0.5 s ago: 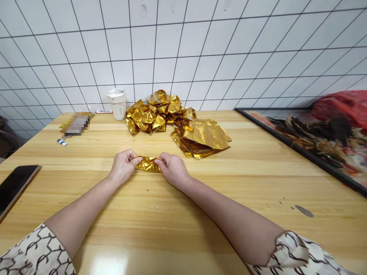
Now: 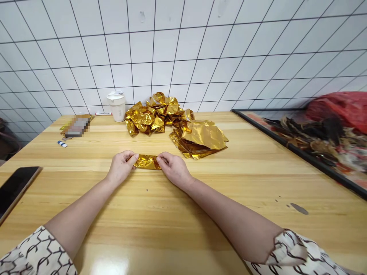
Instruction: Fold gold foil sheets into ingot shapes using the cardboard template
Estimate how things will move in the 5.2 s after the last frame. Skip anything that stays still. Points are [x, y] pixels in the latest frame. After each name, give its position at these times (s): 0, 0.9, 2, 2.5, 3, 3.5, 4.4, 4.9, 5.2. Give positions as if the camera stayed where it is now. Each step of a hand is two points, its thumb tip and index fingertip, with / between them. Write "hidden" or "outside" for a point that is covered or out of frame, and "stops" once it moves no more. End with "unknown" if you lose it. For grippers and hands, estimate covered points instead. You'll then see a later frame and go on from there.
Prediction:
folded gold foil ingot: [147, 162] [148, 163] [148, 161] [148, 160] [148, 160] [146, 156] [145, 154] [149, 103] [145, 102]
left hand: [143, 155]/[138, 160] [144, 157]/[135, 162] [145, 155]/[140, 160] [145, 152]/[139, 161] [145, 152]/[140, 160] [139, 147]/[136, 157] [138, 146]/[135, 154] stops
right hand: [157, 157]/[155, 162] [155, 158]/[155, 164] [156, 157]/[156, 163] [158, 156]/[157, 160] [158, 155]/[157, 159] [160, 155]/[156, 154] [161, 159]/[154, 155] [161, 120]/[159, 112] [151, 114]/[152, 104]

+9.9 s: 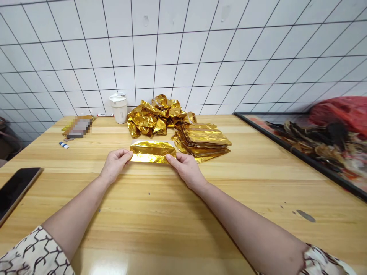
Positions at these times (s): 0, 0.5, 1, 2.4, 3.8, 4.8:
gold foil sheet with paper backing: [153, 152] [153, 159] [153, 161] [151, 163] [152, 163] [156, 162]
left hand: [135, 151]/[130, 159] [143, 164]/[145, 161] [160, 187]/[155, 164] [155, 184]/[145, 161] [157, 187]/[152, 162] [161, 183]/[157, 163]
right hand: [164, 154]/[172, 165] [163, 160]/[167, 170] [162, 162]/[161, 148] [155, 180]/[155, 162] [147, 179]/[150, 160] [154, 172]/[154, 163]

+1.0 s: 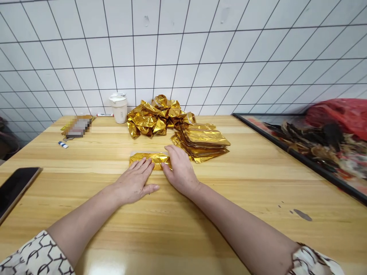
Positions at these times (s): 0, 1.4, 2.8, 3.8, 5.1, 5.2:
left hand: [160, 187]/[155, 164] [155, 184]/[145, 160] [157, 187]/[151, 161] [160, 183]/[156, 163] [143, 165]/[146, 169] [145, 167]/[148, 172]
right hand: [162, 161]/[161, 147] [155, 180]/[155, 162] [147, 179]/[150, 160] [154, 171]/[154, 163] [164, 167]/[161, 166] [163, 167]/[161, 168]

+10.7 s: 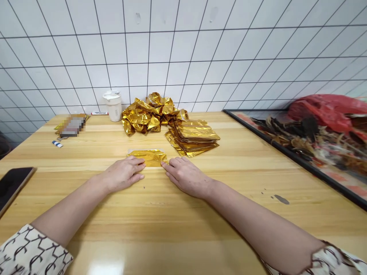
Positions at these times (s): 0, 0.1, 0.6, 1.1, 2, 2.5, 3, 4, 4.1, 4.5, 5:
left hand: [143, 176]/[146, 170] [141, 178]/[145, 169] [132, 178]/[135, 167] [132, 178]/[135, 167] [148, 181]/[147, 178] [140, 173]/[137, 178] [145, 176]/[143, 173] [138, 167]/[134, 171] [142, 170]/[140, 168] [154, 186]/[154, 167] [153, 184]/[154, 166]
right hand: [166, 170]/[161, 164] [168, 171]/[164, 165] [168, 172]/[168, 169] [146, 174]/[147, 170] [155, 173]/[155, 171] [171, 168]/[174, 176] [170, 169]/[173, 176] [159, 166]/[160, 170] [158, 167]/[159, 169] [157, 170]/[157, 167] [150, 175]/[147, 163]

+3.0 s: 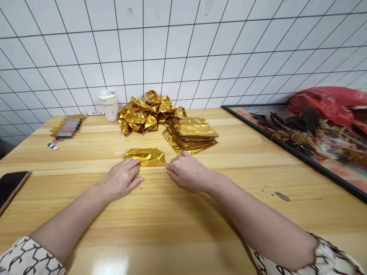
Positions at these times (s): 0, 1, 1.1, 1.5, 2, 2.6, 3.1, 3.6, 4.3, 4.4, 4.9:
left hand: [142, 176]/[140, 173] [135, 167]/[131, 171] [139, 170]/[137, 168] [152, 186]/[152, 166] [151, 184]/[152, 165] [138, 168]/[135, 171] [131, 164]/[128, 170] [143, 179]/[144, 167] [145, 181]/[149, 167] [144, 179]/[147, 168] [134, 167]/[133, 169]
right hand: [168, 168]/[171, 175] [156, 166]/[158, 169] [155, 166]/[157, 168] [154, 169]/[154, 167] [148, 175]/[145, 162] [160, 162]/[162, 166] [164, 159]/[166, 163] [162, 161]/[163, 164] [143, 185]/[139, 165] [144, 183]/[141, 165] [154, 168]/[155, 169]

